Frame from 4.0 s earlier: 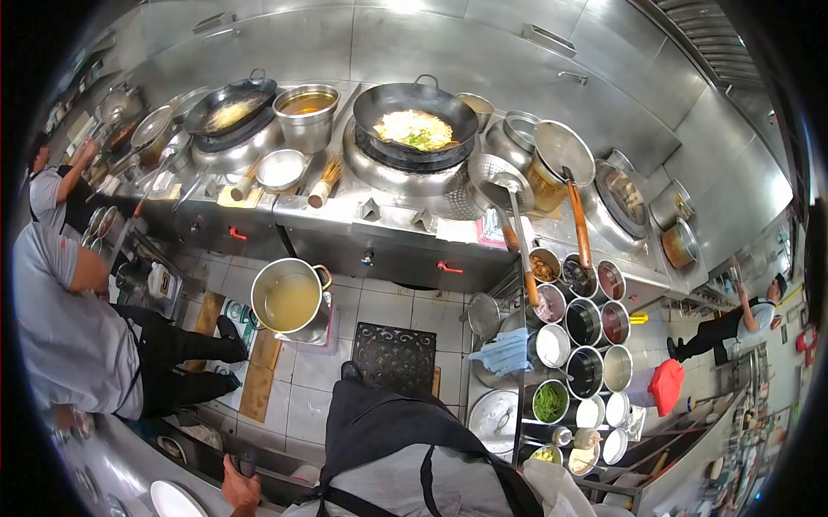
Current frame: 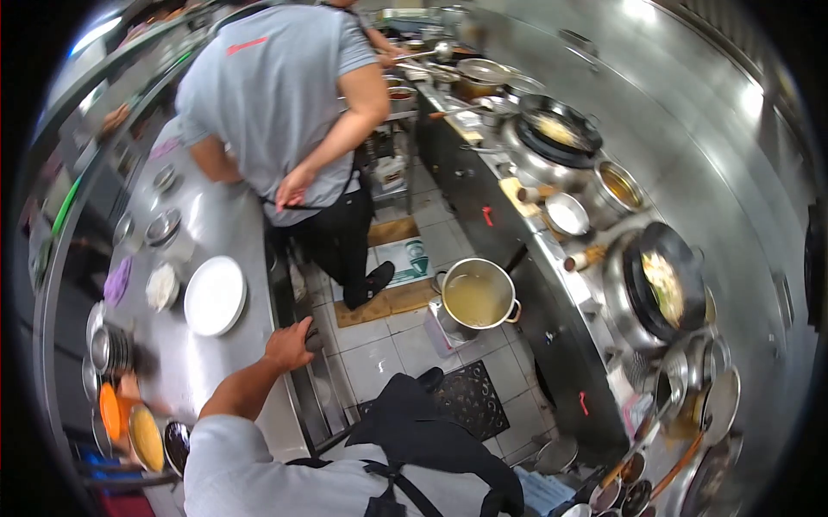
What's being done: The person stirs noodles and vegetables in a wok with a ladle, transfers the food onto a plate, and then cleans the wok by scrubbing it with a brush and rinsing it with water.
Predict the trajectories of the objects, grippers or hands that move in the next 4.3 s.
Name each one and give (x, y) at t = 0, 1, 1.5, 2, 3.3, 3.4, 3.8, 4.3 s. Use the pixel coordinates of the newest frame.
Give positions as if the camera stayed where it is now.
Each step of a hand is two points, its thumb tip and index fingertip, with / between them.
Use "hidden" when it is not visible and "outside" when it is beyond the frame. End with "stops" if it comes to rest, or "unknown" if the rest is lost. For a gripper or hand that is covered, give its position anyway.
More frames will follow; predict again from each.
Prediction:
dark folded cloth: (312, 341) (315, 345) (360, 351) (476, 359) (477, 353) (480, 351) (506, 339) (629, 289)
red valve lever: (583, 403) (583, 403) (583, 403) (583, 403) (578, 413) (578, 413) (570, 417) hidden
left hand: (313, 356)/(311, 320) (305, 359)/(311, 322) (363, 361)/(358, 358) (475, 366)/(481, 350) (488, 365)/(470, 349) (491, 364)/(472, 347) (513, 350)/(502, 330) (638, 279)/(631, 289)

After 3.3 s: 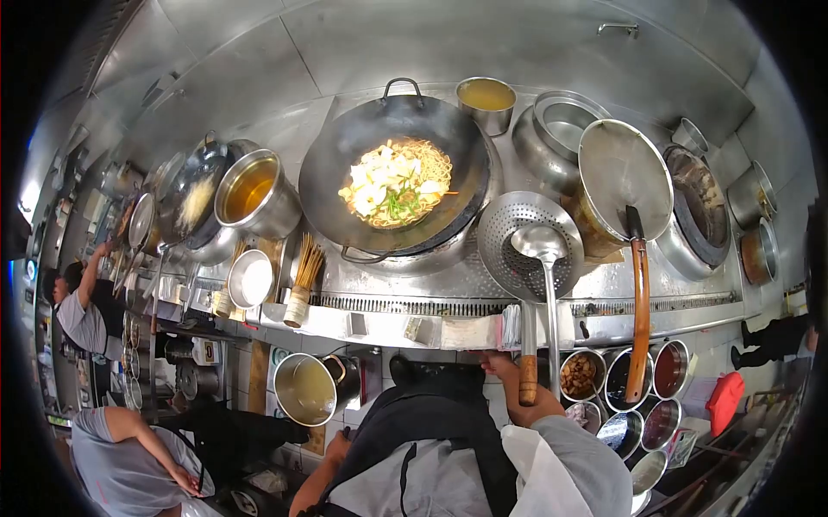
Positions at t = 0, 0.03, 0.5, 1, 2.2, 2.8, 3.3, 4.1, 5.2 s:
black wok with two loop handles: (395, 174) (395, 174) (395, 174) (395, 174) (389, 179) (382, 174) (381, 173) (381, 173) (378, 190)
long steel ladle with wooden grip: (551, 304) (551, 304) (551, 304) (551, 304) (551, 304) (558, 306) (549, 222) (461, 243) (445, 251)
dark folded cloth: (348, 436) (348, 433) (347, 407) (326, 308) (361, 274) (368, 268) (370, 266) (370, 267) (365, 289)
left hand: (362, 437)/(344, 435) (362, 434)/(344, 432) (358, 411)/(341, 400) (317, 290)/(334, 293) (357, 252)/(364, 254) (361, 244)/(368, 247) (361, 244)/(369, 247) (361, 246)/(368, 247) (354, 267)/(362, 269)
right hand: (481, 347)/(480, 353) (481, 347)/(479, 353) (480, 348)/(480, 353) (486, 407)/(490, 404) (491, 415)/(492, 412) (535, 407)/(552, 379) (519, 339)/(540, 301) (486, 324)/(481, 285) (486, 355)/(485, 308)

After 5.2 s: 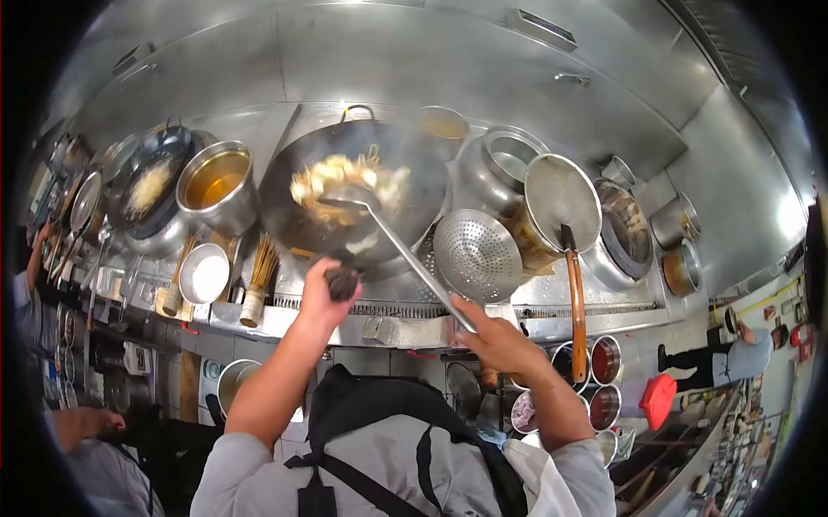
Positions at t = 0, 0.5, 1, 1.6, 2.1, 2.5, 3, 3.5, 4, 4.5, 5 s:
long steel ladle with wooden grip: (408, 255) (428, 208) (390, 216) (424, 218) (427, 219) (413, 186) (410, 190) (388, 183) (415, 245) (400, 272) (394, 264)
dark folded cloth: (342, 282) (346, 263) (346, 264) (346, 263) (345, 263) (347, 264) (348, 264) (347, 263) (350, 285) (351, 270) (350, 269)
left hand: (334, 260)/(340, 263) (341, 242)/(346, 247) (340, 242)/(345, 247) (340, 243)/(345, 247) (339, 242)/(345, 246) (339, 243)/(344, 245) (340, 242)/(345, 244) (340, 241)/(346, 245) (340, 263)/(346, 261) (343, 252)/(348, 254) (346, 247)/(345, 252)
right hand: (462, 337)/(458, 297) (469, 269)/(464, 239) (399, 262)/(406, 239) (414, 266)/(428, 243) (416, 264)/(432, 240) (399, 226)/(415, 203) (397, 236)/(412, 213) (388, 224)/(398, 202) (464, 330)/(461, 293) (464, 351)/(454, 313) (458, 340)/(448, 304)

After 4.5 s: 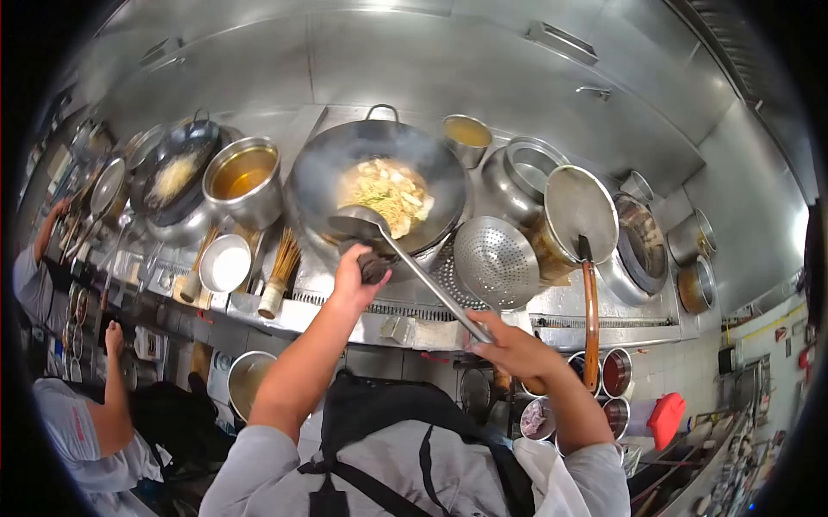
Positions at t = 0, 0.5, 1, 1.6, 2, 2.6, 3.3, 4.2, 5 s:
long steel ladle with wooden grip: (420, 273) (414, 265) (423, 250) (408, 256) (418, 259) (420, 261) (394, 217) (529, 306) (507, 328)
dark folded cloth: (373, 268) (372, 266) (376, 272) (371, 260) (370, 260) (371, 263) (374, 262) (367, 263) (341, 396)
left hand: (366, 249)/(371, 252) (369, 244)/(368, 249) (371, 249)/(378, 254) (368, 241)/(373, 245) (368, 241)/(372, 246) (368, 241)/(373, 246) (368, 241)/(375, 245) (360, 235)/(371, 247) (346, 407)/(351, 398)
right hand: (479, 350)/(471, 313) (474, 339)/(466, 304) (453, 332)/(459, 297) (437, 321)/(435, 289) (442, 334)/(444, 302) (437, 351)/(447, 320) (404, 252)/(403, 223) (519, 386)/(537, 356) (409, 374)/(409, 380)

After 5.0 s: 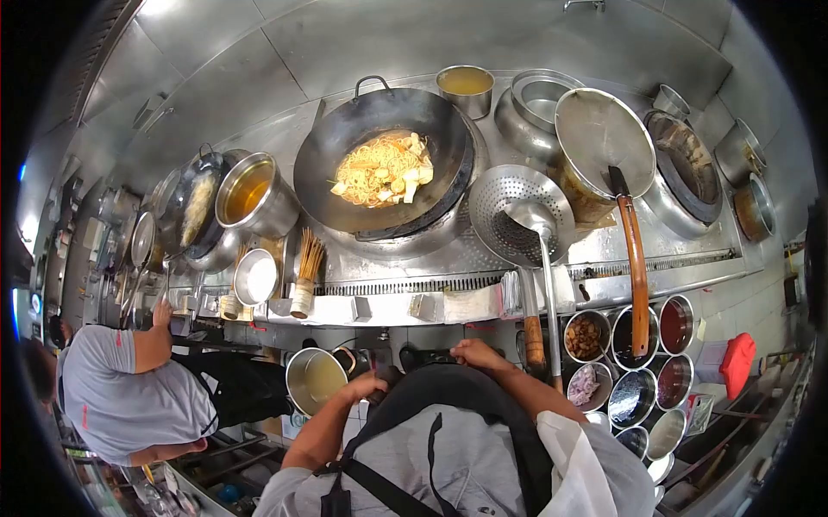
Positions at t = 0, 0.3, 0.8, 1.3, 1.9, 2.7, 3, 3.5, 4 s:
dark folded cloth: (384, 380) (383, 394) (376, 400) (389, 397) (397, 406) (451, 495) (482, 509) outside outside
left hand: (389, 390)/(396, 380) (387, 412)/(395, 398) (384, 409)/(383, 399) (400, 400)/(391, 388) (400, 400)/(392, 377) (431, 492)/(444, 465) (463, 508)/(469, 479) outside/(484, 515) outside
right hand: (449, 349)/(451, 354) (475, 335)/(479, 335) (482, 332)/(483, 334) (435, 369)/(441, 372) (407, 426)/(405, 400) (474, 502)/(470, 490) (508, 516)/(501, 506) outside outside

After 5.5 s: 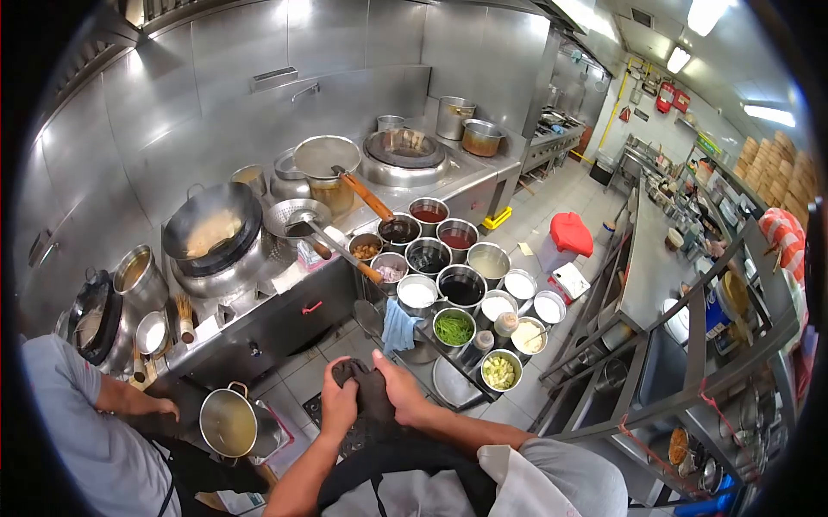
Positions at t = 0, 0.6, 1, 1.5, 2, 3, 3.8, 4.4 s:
dark folded cloth: (366, 392) (355, 403) (345, 409) (337, 407) (353, 410) (322, 469) (220, 298) (219, 254)
left hand: (354, 380)/(345, 359) (380, 417)/(355, 374) (370, 427)/(347, 380) (360, 424)/(331, 384) (365, 420)/(355, 394) (330, 467)/(312, 468) (214, 289)/(223, 291) (207, 240)/(218, 244)
right hand: (377, 355)/(364, 373) (368, 392)/(358, 402) (359, 402)/(345, 405) (343, 405)/(336, 406) (365, 392)/(353, 406) (393, 392)/(397, 397) (381, 371)/(383, 372) (360, 351)/(361, 353)

